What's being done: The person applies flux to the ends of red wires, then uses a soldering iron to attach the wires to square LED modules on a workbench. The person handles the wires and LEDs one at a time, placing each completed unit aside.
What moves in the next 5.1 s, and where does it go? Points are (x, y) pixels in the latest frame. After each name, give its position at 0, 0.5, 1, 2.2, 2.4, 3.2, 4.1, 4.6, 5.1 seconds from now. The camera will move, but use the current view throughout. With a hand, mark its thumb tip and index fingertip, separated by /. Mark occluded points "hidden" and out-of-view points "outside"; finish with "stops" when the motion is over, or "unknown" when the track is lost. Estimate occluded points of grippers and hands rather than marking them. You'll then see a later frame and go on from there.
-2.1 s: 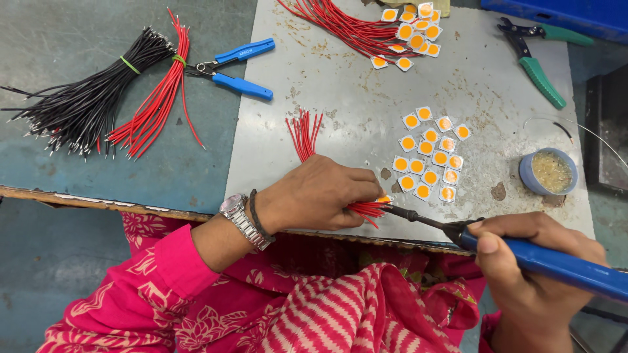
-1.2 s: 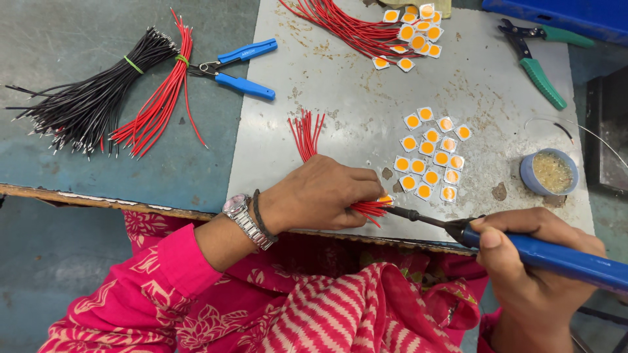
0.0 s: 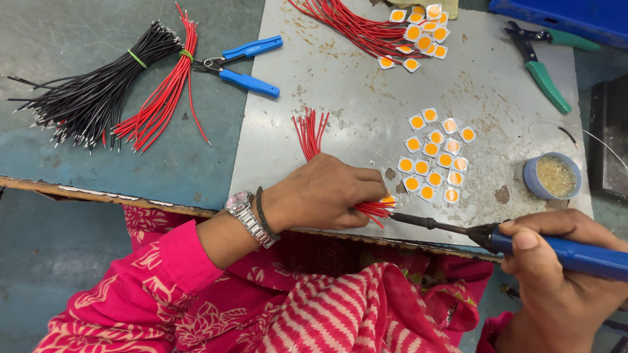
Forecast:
blue soldering iron: (520, 244) (545, 210) (468, 193) (440, 195) (435, 194) (458, 201) (529, 254) (516, 261) (514, 267)
small bunch of red wires: (333, 176) (327, 170) (319, 153) (326, 176) (325, 176) (329, 179) stops
square LED module: (389, 200) (386, 184) (380, 124) (390, 167) (389, 169) (391, 176) stops
square LED module: (412, 183) (412, 183) (410, 210) (396, 205) (390, 206) stops
left hand: (365, 222)/(380, 196) (363, 200)/(368, 183) (369, 173)/(368, 161) (359, 212)/(363, 200) (360, 219)/(371, 201) (364, 223)/(371, 203) (368, 223)/(375, 200) (367, 225)/(373, 201) (367, 226)/(369, 204)
right hand: (523, 230)/(520, 234) (538, 221)/(541, 203) (424, 208)/(453, 190) (394, 214)/(427, 194) (390, 216)/(422, 197) (411, 214)/(451, 202) (552, 265)/(573, 249) (508, 253)/(512, 247) (501, 254)/(507, 248)

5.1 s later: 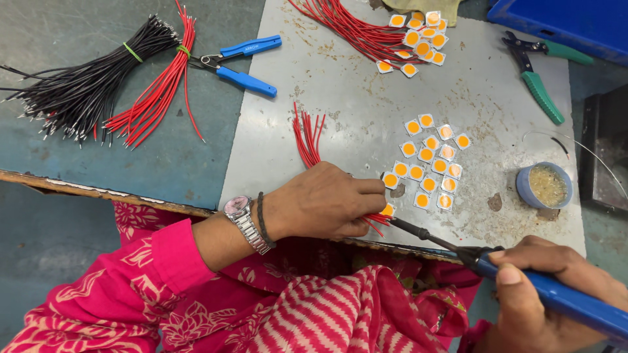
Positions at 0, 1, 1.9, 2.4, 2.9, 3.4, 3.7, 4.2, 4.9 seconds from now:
blue soldering iron: (510, 275) (517, 264) (433, 167) (436, 175) (428, 186) (422, 189) (422, 186) (491, 205) (513, 247)
small bunch of red wires: (329, 183) (328, 180) (300, 146) (323, 162) (324, 171) (327, 175) (327, 173) (331, 171) (334, 171)
square LED module: (391, 180) (391, 180) (348, 111) (364, 122) stops
square LED module: (387, 210) (385, 210) (364, 119) (366, 131) stops
square LED module: (400, 170) (400, 170) (397, 172) (397, 192) (389, 200) (388, 202) (389, 200) (389, 199) (389, 194)
left hand: (364, 229)/(367, 207) (363, 224)/(372, 210) (345, 161)/(348, 144) (365, 189)/(373, 176) (360, 209)/(360, 195) (367, 224)/(372, 203) (367, 223)/(365, 202) (369, 216)/(376, 197) (367, 212)/(377, 196)
right hand: (498, 261)/(503, 255) (531, 261)/(527, 261) (424, 198)/(425, 172) (394, 202)/(426, 179) (391, 209)/(416, 188) (396, 215)/(412, 192) (389, 212)/(412, 192) (475, 219)/(501, 188) (515, 238)/(516, 221)

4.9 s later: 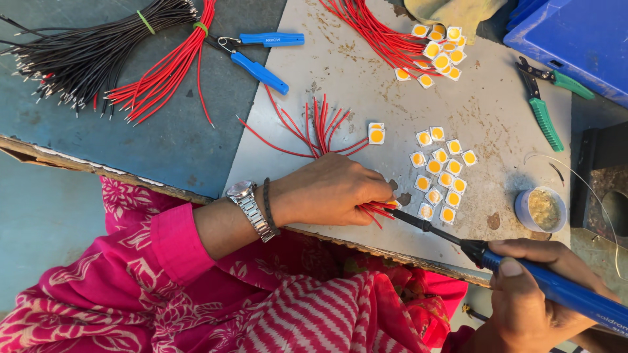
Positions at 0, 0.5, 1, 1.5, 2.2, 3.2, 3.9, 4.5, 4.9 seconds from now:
blue soldering iron: (510, 268) (508, 263) (513, 263) (513, 265) (513, 261) (515, 262) (519, 266) (532, 258) (500, 231)
small bunch of red wires: (339, 174) (338, 173) (339, 173) (339, 173) (340, 173) (338, 172) (337, 173) (337, 172) (318, 149)
square LED module: (391, 203) (392, 204) (393, 204) (393, 204) (394, 204) (394, 204) (393, 204) (394, 204) (389, 153)
left hand: (368, 218)/(379, 203) (369, 218)/(382, 203) (368, 218)/(384, 204) (370, 218)/(383, 205) (373, 215)/(378, 203) (371, 214)/(380, 204) (370, 217)/(378, 205) (369, 216)/(377, 205) (376, 179)/(371, 164)
right hand: (514, 259)/(515, 242) (502, 255)/(505, 241) (508, 254)/(514, 239) (509, 263)/(510, 246) (505, 249)/(510, 233) (509, 254)/(511, 238) (512, 259)/(514, 238) (554, 259)/(544, 255) (468, 230)/(497, 219)

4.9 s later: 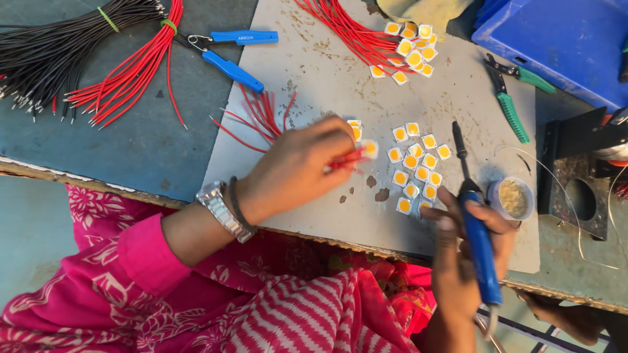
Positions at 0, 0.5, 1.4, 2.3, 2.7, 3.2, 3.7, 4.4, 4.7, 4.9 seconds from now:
blue soldering iron: (475, 221) (433, 210) (416, 213) (477, 241) (522, 279) (496, 260) (496, 263) (498, 258) stops
small bunch of red wires: (299, 147) (309, 142) (315, 178) (321, 181) stops
square LED module: (369, 149) (373, 179) (329, 257) stops
square LED module: (404, 205) (385, 210) (376, 212) stops
left hand: (357, 175)/(352, 161) (357, 158)/(363, 150) (346, 219)/(348, 206) (351, 223)/(368, 209) (355, 222)/(369, 209) stops
right hand: (446, 221)/(472, 209) (392, 222)/(426, 209) (375, 223)/(409, 211) (472, 263)/(488, 226) (549, 286)/(550, 270) (487, 244)/(484, 240) (489, 246)/(488, 243) (485, 241)/(483, 236) (489, 243)/(487, 240) (480, 240)/(481, 235)

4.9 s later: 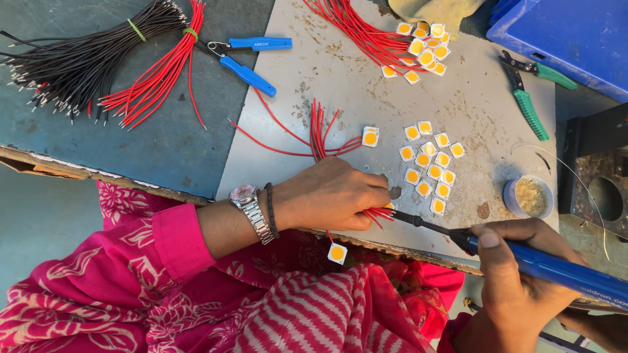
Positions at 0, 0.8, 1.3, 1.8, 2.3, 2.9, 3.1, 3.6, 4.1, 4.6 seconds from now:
blue soldering iron: (510, 253) (515, 265) (535, 240) (455, 184) (455, 189) (441, 185) (440, 185) (440, 187) (443, 190) (565, 226)
small bunch of red wires: (332, 176) (333, 177) (268, 113) (301, 73) (338, 137) (341, 160) (342, 160) (345, 165) (347, 166) (351, 165)
square LED module: (371, 131) (371, 131) (308, 54) (311, 53) stops
square LED module: (370, 139) (370, 139) (315, 75) stops
square LED module: (337, 254) (337, 254) (340, 165) (310, 176) (314, 213) stops
square LED module: (388, 207) (387, 208) (350, 84) (342, 83) stops
square LED module: (412, 176) (412, 176) (412, 176) (413, 178) (409, 199) (403, 195) stops
left hand: (366, 219)/(376, 205) (364, 219)/(375, 206) (327, 103)/(311, 107) (326, 52)/(334, 60) (390, 149)/(382, 131) (378, 199)/(379, 188) (379, 205)/(383, 191) (378, 210)/(386, 195) (379, 218)/(387, 197) (377, 209)/(385, 199)
right hand: (490, 235)/(491, 230) (525, 251)/(520, 254) (545, 244)/(543, 237) (431, 203)/(448, 181) (411, 208)/(449, 190) (397, 209)/(430, 187) (398, 207)/(430, 188) (396, 210)/(433, 189) (404, 213)/(435, 190) (577, 272)/(563, 242)

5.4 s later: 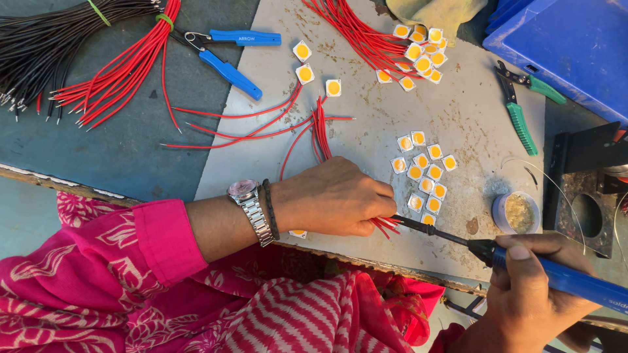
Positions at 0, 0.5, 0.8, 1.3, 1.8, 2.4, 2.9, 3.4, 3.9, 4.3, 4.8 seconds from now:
blue soldering iron: (515, 261) (514, 265) (514, 268) (514, 276) (510, 274) (507, 273) (510, 265) (509, 267) (508, 269) (512, 273) (498, 233)
small bunch of red wires: (339, 176) (339, 177) (338, 178) (336, 179) (334, 180) (334, 180) (334, 180) (336, 180) (336, 181) (335, 180) (313, 151)
square LED module: (394, 215) (395, 214) (395, 215) (391, 217) (390, 217) (391, 217) (390, 216) (392, 217) (392, 218) (391, 218) (376, 173)
left hand: (366, 222)/(375, 214) (365, 222)/(371, 214) (365, 222)/(369, 214) (363, 227)/(366, 217) (361, 227)/(367, 218) (361, 228)/(367, 217) (361, 228)/(368, 217) (363, 228)/(367, 218) (363, 230)/(369, 218) (363, 229)/(368, 219) (356, 182)/(361, 172)
right hand: (522, 250)/(513, 252) (527, 254)/(519, 259) (510, 255)/(504, 254) (509, 261)/(504, 260) (496, 256)/(494, 251) (506, 258)/(501, 256) (503, 247)/(495, 246) (512, 253)/(504, 250) (505, 253)/(500, 249) (524, 262)/(515, 261) (474, 238)/(488, 220)

